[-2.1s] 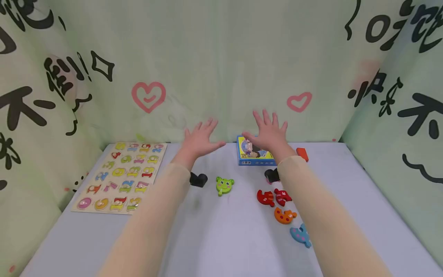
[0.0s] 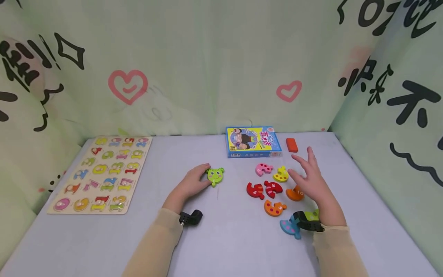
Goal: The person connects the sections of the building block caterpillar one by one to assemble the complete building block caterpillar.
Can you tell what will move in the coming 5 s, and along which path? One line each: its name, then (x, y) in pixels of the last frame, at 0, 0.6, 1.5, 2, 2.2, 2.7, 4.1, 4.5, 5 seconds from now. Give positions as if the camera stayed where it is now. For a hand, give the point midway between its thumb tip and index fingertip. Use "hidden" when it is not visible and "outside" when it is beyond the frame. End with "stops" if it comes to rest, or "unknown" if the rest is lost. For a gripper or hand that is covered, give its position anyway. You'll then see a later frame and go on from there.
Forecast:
red caterpillar body block: (255, 191) (255, 191) (255, 191) (255, 190) (253, 190) (252, 187) (216, 185) stops
right hand: (295, 162) (299, 165) (267, 183) (259, 188) (257, 189) (254, 187) (223, 181) stops

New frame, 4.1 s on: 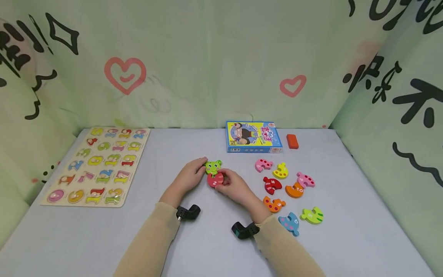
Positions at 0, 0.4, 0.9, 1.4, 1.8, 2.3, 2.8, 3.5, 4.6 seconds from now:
right hand: (222, 177) (221, 176) (222, 177) (223, 178) (223, 178) (224, 177) (254, 172) (307, 167) (285, 193)

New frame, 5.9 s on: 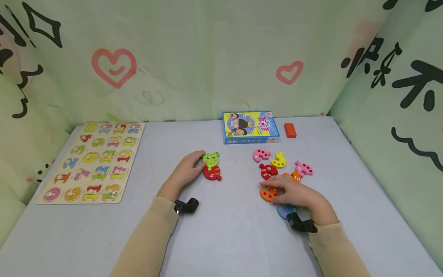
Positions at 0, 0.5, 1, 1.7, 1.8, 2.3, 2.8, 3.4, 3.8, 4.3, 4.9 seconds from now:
orange block with red dots: (269, 193) (269, 193) (269, 191) (263, 185) (257, 183) (228, 174) (224, 177) stops
right hand: (270, 192) (271, 193) (269, 190) (260, 184) (254, 181) (227, 172) (224, 175) (222, 176) (223, 175) (224, 176) (228, 175)

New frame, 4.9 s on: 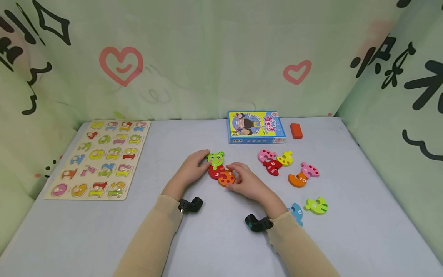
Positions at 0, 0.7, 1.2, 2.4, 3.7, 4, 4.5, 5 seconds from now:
right hand: (233, 175) (296, 155) (305, 155) (304, 164) (290, 160) stops

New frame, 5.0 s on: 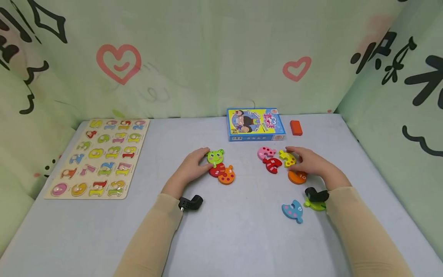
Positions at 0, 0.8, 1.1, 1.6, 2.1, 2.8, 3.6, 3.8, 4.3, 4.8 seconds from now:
right hand: (290, 158) (314, 169) (316, 177) (317, 198) (315, 199) (315, 197) (313, 192) (313, 186) (311, 169) (311, 167)

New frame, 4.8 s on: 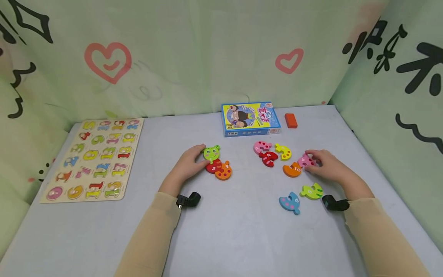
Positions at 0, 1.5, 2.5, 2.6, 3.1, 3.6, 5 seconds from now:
pink block with red dots: (307, 161) (302, 159) (238, 157) (236, 158) (230, 161) stops
right hand: (306, 160) (301, 161) (240, 159) (238, 160) (233, 161) (233, 161) (291, 140)

